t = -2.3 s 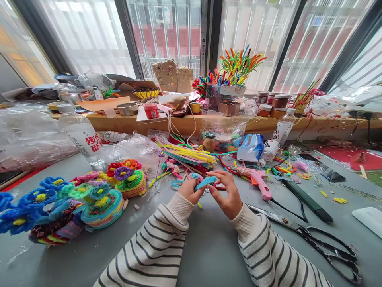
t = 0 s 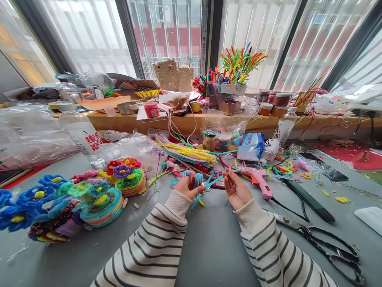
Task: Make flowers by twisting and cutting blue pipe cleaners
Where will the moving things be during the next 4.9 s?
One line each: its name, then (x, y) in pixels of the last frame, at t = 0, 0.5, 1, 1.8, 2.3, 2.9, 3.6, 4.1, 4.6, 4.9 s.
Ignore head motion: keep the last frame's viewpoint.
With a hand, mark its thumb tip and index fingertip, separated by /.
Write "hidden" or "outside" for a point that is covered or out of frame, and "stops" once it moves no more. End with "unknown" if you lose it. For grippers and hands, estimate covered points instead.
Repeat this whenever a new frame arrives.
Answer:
pink and blue pipe cleaner flower: (194, 179) (192, 177) (194, 176) (189, 170) (187, 170) (182, 170) (182, 171) (186, 172) (202, 182) (200, 180)
light blue pipe cleaner: (218, 179) (223, 177) (224, 173) (209, 181) (207, 182) (203, 185) (205, 182) (209, 179) stops
left hand: (208, 188)/(200, 186) (206, 187)/(199, 183) (208, 185)/(200, 178) (203, 179)/(193, 171) (202, 180)/(192, 172) (197, 176)/(188, 172) (198, 177)/(188, 173) (200, 177)/(190, 174) (213, 192)/(207, 184) (209, 187)/(205, 183)
right hand: (228, 172)/(229, 170) (226, 173)/(225, 169) (227, 171)/(230, 171) (213, 183)/(212, 184) (212, 184)/(211, 185) (208, 191)/(208, 180) (213, 184)/(210, 186) (218, 176)/(218, 178) (213, 183)/(213, 185) (211, 187)/(208, 186)

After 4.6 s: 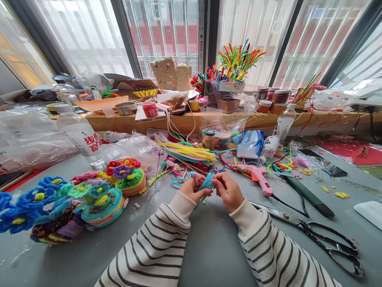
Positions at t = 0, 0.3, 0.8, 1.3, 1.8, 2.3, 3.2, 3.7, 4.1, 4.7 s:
light blue pipe cleaner: (209, 179) (207, 177) (209, 180) (209, 179) (210, 186) (211, 186) (208, 185) (207, 185) (203, 183) (202, 183)
left hand: (213, 190)/(207, 182) (209, 185)/(205, 181) (209, 187)/(208, 186) (208, 186)/(207, 185) (216, 191)/(215, 195) (215, 189)/(215, 192) (213, 186)/(211, 184) (208, 181)/(207, 187) (206, 176)/(205, 183) (204, 177)/(203, 180)
right hand: (213, 181)/(213, 183) (211, 185)/(208, 184) (212, 185)/(209, 183) (215, 184)/(211, 182) (215, 183)/(213, 169) (216, 184)/(210, 176) (213, 185)/(210, 178) (212, 188)/(207, 185) (210, 191)/(206, 185) (210, 188)/(206, 188)

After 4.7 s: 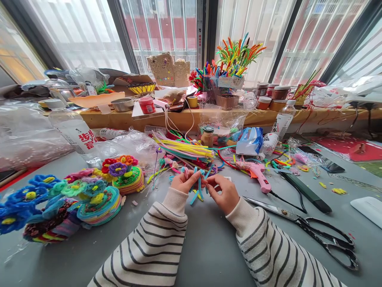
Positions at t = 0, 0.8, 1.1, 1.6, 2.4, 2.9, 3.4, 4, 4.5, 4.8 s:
pink and blue pipe cleaner flower: (196, 176) (198, 175) (202, 180) (203, 183) stops
light blue pipe cleaner: (200, 180) (202, 177) (206, 180) (208, 185) stops
left hand: (203, 174)/(201, 177) (206, 180)/(200, 178) (211, 186)/(209, 183) (212, 187)/(213, 187) (213, 187)/(214, 189) (213, 190)/(215, 190) (211, 185)/(216, 191) (213, 190)/(216, 193) (213, 194)/(217, 190) (210, 194)/(216, 188)
right hand: (208, 185)/(205, 186) (210, 182)/(205, 181) (212, 180)/(207, 176) (213, 180)/(206, 171) (211, 180)/(205, 176) (211, 181)/(206, 181) stops

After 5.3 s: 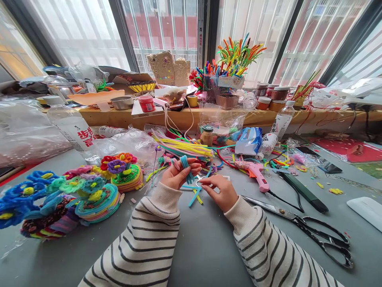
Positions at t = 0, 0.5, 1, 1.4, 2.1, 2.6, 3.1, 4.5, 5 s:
pink and blue pipe cleaner flower: (183, 165) (165, 156) (170, 162) (182, 171) (188, 178) (174, 164) (192, 183) (194, 184) (195, 185)
light blue pipe cleaner: (186, 166) (169, 156) (174, 162) (186, 171) (191, 181) (178, 167) (193, 187) (195, 191) (196, 193)
light blue pipe cleaner: (198, 191) (198, 191) (205, 165) (203, 170) (205, 177) (200, 156) (220, 181) (222, 178) (223, 178)
left hand: (192, 169)/(194, 161) (178, 159)/(178, 155) (185, 166)/(183, 163) (192, 174)/(194, 172) (197, 176)/(201, 179) (178, 161)/(184, 160) (198, 179)/(203, 184) (206, 185)/(205, 194) (207, 185)/(205, 194)
right hand: (204, 187)/(199, 184) (202, 187)/(198, 188) (212, 172)/(208, 170) (213, 174)/(209, 174) (207, 179)/(205, 176) (214, 170)/(231, 154) (204, 178)/(201, 171) (200, 178)/(198, 179) (200, 179)/(197, 177)

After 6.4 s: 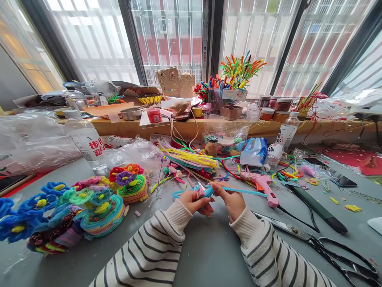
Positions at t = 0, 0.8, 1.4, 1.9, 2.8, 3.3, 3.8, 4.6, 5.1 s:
pink and blue pipe cleaner flower: (204, 191) (202, 190) (200, 188) (202, 189) (202, 188) (203, 188) (198, 187) (195, 189) (195, 188)
light blue pipe cleaner: (208, 191) (205, 197) (198, 187) (200, 188) (206, 186) (206, 186) (194, 186) stops
light blue pipe cleaner: (238, 191) (235, 192) (235, 191) (232, 190) (209, 187) (208, 187) (209, 190) (199, 191) (201, 192)
left hand: (214, 199)/(214, 202) (205, 184)/(209, 183) (212, 187)/(213, 199) (212, 188)/(210, 201) (206, 193)/(207, 197) (211, 193)/(209, 203) (205, 187)/(203, 199) (208, 192)/(200, 206) (209, 194)/(204, 203)
right hand: (213, 185)/(210, 185) (210, 189)/(206, 189) (211, 188)/(208, 186) (215, 186)/(210, 185) (215, 192)/(212, 193) (214, 191)/(207, 180) (211, 196)/(204, 184) (211, 201)/(200, 188) (211, 198)/(208, 189)

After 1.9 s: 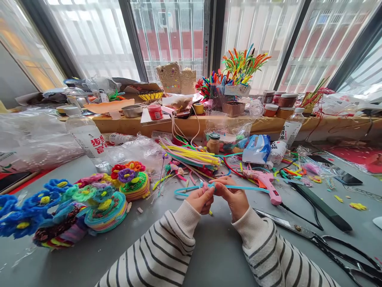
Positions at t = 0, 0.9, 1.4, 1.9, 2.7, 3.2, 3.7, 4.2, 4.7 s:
light blue pipe cleaner: (234, 187) (211, 185) (210, 185) (210, 187) (201, 189) (203, 189) (206, 190) (208, 191) (210, 187)
left hand: (214, 186)/(212, 198) (208, 190)/(208, 195) (213, 191)/(211, 201) (207, 185)/(205, 197) (210, 190)/(202, 203) (211, 191)/(206, 201) (207, 191)/(207, 191) (207, 193)/(211, 189) (204, 191)/(209, 187)
right hand: (217, 184)/(212, 183) (217, 189)/(214, 191) (216, 189)/(209, 178) (213, 194)/(206, 181) (213, 199)/(202, 186) (213, 196)/(210, 187) (215, 192)/(211, 190) (214, 192)/(210, 192) (214, 190)/(214, 190)

